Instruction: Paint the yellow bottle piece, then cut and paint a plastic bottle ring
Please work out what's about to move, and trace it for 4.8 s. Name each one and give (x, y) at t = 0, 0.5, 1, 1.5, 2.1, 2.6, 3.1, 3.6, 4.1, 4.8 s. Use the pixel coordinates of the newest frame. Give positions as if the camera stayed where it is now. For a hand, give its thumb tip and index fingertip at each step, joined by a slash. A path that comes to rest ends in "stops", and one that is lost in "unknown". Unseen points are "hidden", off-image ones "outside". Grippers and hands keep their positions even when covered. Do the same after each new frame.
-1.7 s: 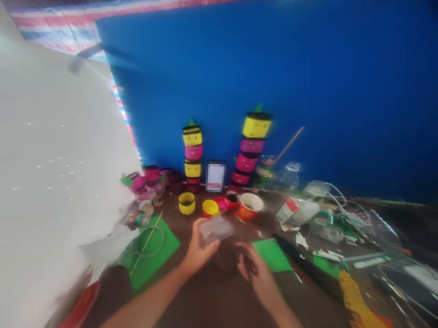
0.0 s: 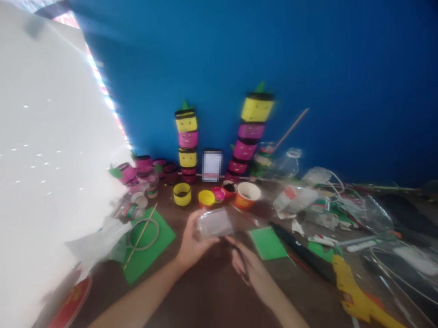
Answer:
black-handled scissors: (239, 251) (238, 252) (237, 251) (238, 252) (240, 250) (240, 250) (242, 251) (251, 242) (250, 240) (241, 249)
left hand: (217, 239)/(204, 213) (217, 239)/(202, 213) (216, 237)/(201, 211) (219, 242)/(207, 215) (221, 246)/(208, 216) (219, 241)/(206, 214) (222, 247)/(209, 216) (215, 239)/(205, 209) (209, 233)/(207, 211) (208, 234)/(209, 213)

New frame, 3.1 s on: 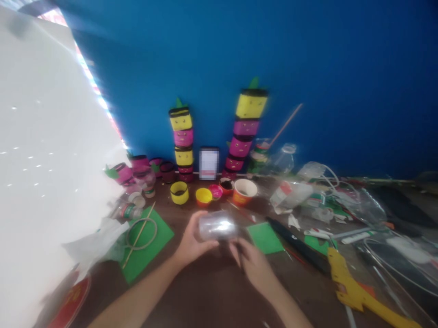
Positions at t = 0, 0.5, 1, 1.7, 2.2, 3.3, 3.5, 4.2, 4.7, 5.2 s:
clear plastic bottle piece: (217, 226) (214, 221) (213, 221) (215, 224) (214, 224) (212, 220) (209, 219) (211, 219) (215, 222) (211, 219)
black-handled scissors: (239, 247) (248, 238) (246, 236) (238, 245) (237, 245) (241, 245) (240, 244) (234, 244) (237, 247) (243, 242)
left hand: (218, 243)/(206, 214) (212, 236)/(201, 207) (206, 230)/(204, 208) (205, 231)/(206, 210) (204, 229)/(205, 208) (216, 235)/(202, 210) (213, 233)/(199, 210) (210, 230)/(201, 211) (214, 235)/(207, 212) (213, 232)/(199, 209)
right hand: (229, 245)/(226, 247) (238, 237)/(238, 226) (237, 237)/(238, 222) (230, 249)/(229, 234) (228, 247)/(226, 235) (232, 239)/(233, 232) (231, 240)/(232, 232) (227, 249)/(225, 230) (228, 250)/(231, 233) (235, 243)/(231, 231)

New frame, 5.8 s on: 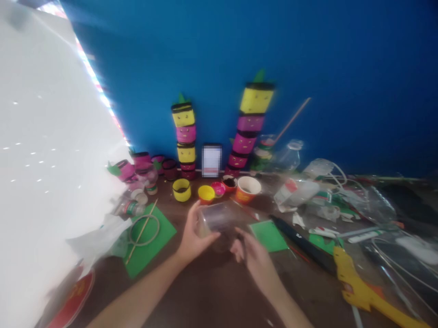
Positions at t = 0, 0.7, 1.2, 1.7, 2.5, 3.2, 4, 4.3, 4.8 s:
clear plastic bottle piece: (216, 218) (215, 220) (216, 225) (216, 226) (217, 228) (213, 224) (215, 224) (212, 221) (214, 220)
black-handled scissors: (242, 241) (240, 249) (240, 250) (239, 251) (239, 251) (238, 250) (239, 248) (241, 247) (243, 245)
left hand: (217, 233)/(201, 206) (214, 230)/(202, 208) (208, 227)/(205, 220) (210, 228)/(205, 220) (208, 229)/(207, 224) (211, 228)/(203, 216) (217, 234)/(205, 214) stops
right hand: (235, 240)/(231, 231) (239, 243)/(227, 241) (234, 246)/(223, 242) (228, 246)/(226, 248) (231, 249)/(229, 257) (230, 246)/(225, 244) (231, 247)/(230, 251) (232, 246)/(230, 249) (234, 244)/(231, 247)

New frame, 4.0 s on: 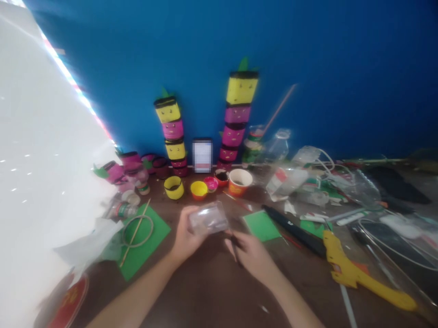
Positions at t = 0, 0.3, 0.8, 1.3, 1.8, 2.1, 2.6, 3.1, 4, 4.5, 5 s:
clear plastic bottle piece: (208, 219) (205, 217) (207, 215) (206, 215) (205, 215) (207, 217) (205, 216) (206, 217) (208, 214) (199, 206) (193, 207)
black-handled scissors: (233, 241) (234, 239) (236, 237) (240, 231) (230, 237) (231, 238) (231, 239) (233, 240) (248, 230) (247, 228) (243, 229)
left hand: (210, 229)/(197, 210) (211, 229)/(196, 209) (212, 231)/(197, 209) (210, 228)/(195, 205) (209, 225)/(194, 202) (207, 224)/(196, 206) (209, 226)/(194, 205) (211, 229)/(196, 207) (212, 232)/(199, 206) (186, 208)/(203, 209) (195, 217)/(198, 209)
right hand: (224, 240)/(224, 244) (225, 239)/(224, 242) (227, 237)/(225, 240) (231, 231)/(234, 224) (226, 236)/(220, 229) (224, 239)/(219, 234) (222, 241)/(220, 236) (225, 242)/(222, 238) (237, 226)/(237, 221) (234, 226)/(242, 221) (234, 225)/(238, 220)

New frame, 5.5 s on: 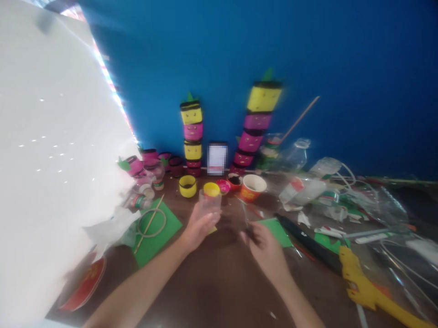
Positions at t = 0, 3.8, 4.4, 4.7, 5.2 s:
clear plastic bottle piece: (210, 209) hidden (217, 214) stops
black-handled scissors: (250, 230) (240, 234) stops
yellow hot glue gun: (363, 289) (393, 280) (387, 275) (390, 277) (390, 277)
right hand: (241, 232)/(247, 225) (391, 297)/(399, 304) (389, 290)/(395, 292) (346, 287)/(340, 279) (322, 270)/(314, 258)

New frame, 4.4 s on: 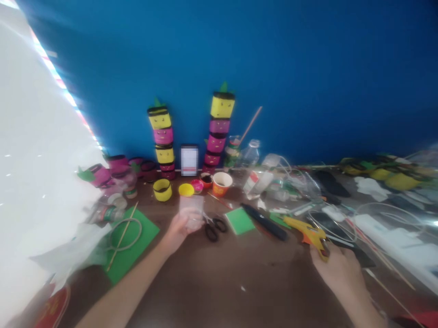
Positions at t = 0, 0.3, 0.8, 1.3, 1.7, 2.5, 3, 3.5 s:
clear plastic bottle piece: (192, 211) (191, 211) (192, 211) (192, 211) (192, 211) (192, 211) (187, 207) (184, 204)
small green square sheet: (240, 220) (240, 220) (240, 220) (240, 220) (240, 220) (240, 220) (226, 220) (223, 222)
left hand: (188, 217)/(195, 210) (188, 217)/(196, 210) (189, 218)/(195, 210) (189, 218)/(195, 209) (189, 217)/(195, 209) (190, 218)/(195, 209) (188, 213)/(189, 206) (182, 209)/(186, 204)
right hand: (313, 243)/(316, 244) (288, 249)/(285, 244) (274, 240)/(269, 233) unknown

